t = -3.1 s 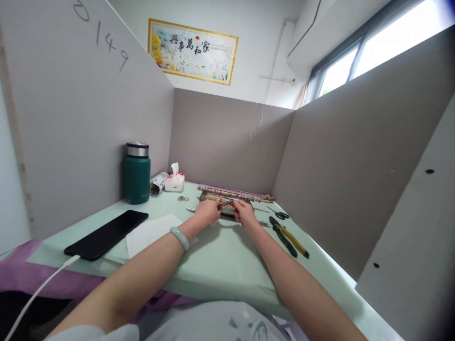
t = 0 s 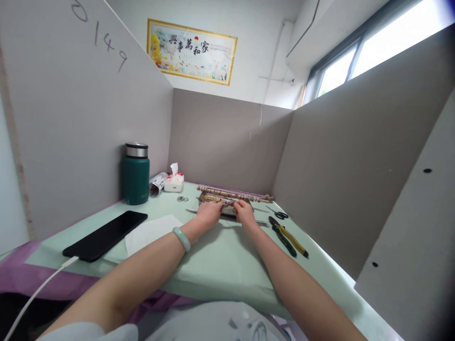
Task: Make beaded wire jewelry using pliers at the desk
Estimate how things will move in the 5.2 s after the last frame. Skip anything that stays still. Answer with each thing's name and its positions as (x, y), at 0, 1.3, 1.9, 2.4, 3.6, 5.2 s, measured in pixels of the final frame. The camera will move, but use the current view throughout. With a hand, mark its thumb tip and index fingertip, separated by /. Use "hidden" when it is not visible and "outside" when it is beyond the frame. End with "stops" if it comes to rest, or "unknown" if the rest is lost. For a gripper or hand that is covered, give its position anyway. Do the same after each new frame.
left hand: (221, 210)/(220, 208) (230, 214)/(226, 216) (229, 215)/(226, 218) (225, 216)/(224, 218) (223, 215)/(220, 217) (226, 215)/(220, 217)

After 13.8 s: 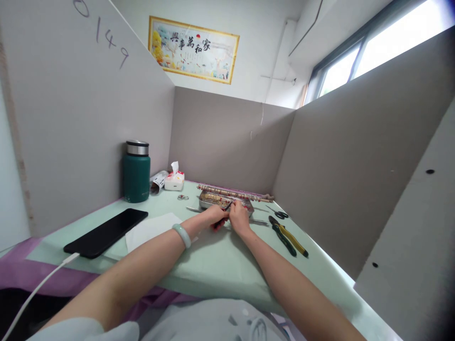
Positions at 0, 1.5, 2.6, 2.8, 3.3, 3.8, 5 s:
small dark-handled pliers: (225, 212) (223, 213) (221, 211) (220, 211) (219, 209) (219, 208) (218, 203)
left hand: (231, 215)/(226, 220) (234, 211)/(227, 219) (230, 212)/(222, 219) (228, 213)/(220, 219) (226, 213)/(220, 217) (222, 214)/(221, 216) (217, 208)/(219, 203)

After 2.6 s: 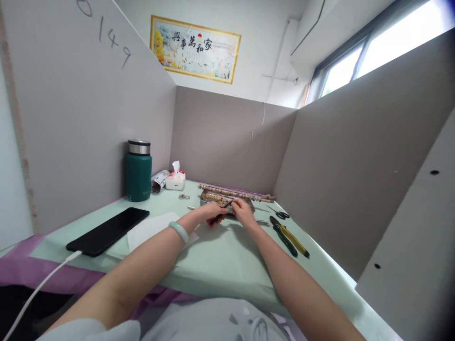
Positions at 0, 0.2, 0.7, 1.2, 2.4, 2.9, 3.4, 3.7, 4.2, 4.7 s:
small dark-handled pliers: (222, 211) (221, 210) (219, 208) (220, 207) (219, 203) stops
left hand: (231, 212)/(223, 219) (229, 213)/(221, 218) (226, 213)/(221, 217) (223, 214)/(221, 216) (217, 208)/(220, 203) (217, 208)/(220, 204) (215, 207)/(221, 201) (215, 207)/(221, 201) (217, 207)/(220, 203) (219, 206)/(220, 204)

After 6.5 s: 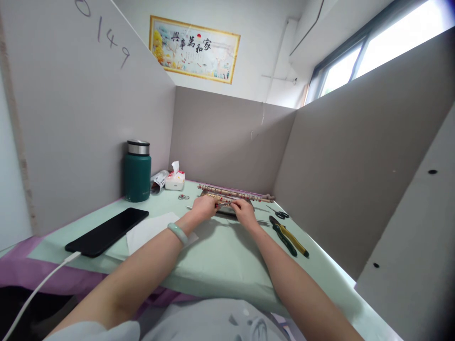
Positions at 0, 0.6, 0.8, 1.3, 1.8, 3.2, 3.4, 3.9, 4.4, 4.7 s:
small dark-handled pliers: (219, 203) (220, 203) (219, 205) (220, 207) (217, 211) (218, 210) (218, 210) (217, 211) stops
left hand: (220, 207)/(217, 206) (219, 206)/(216, 207) (220, 208)/(216, 210) (223, 209)/(217, 214) (228, 210)/(221, 218) (227, 212)/(220, 216) (226, 213)/(220, 216) (226, 213)/(222, 218) stops

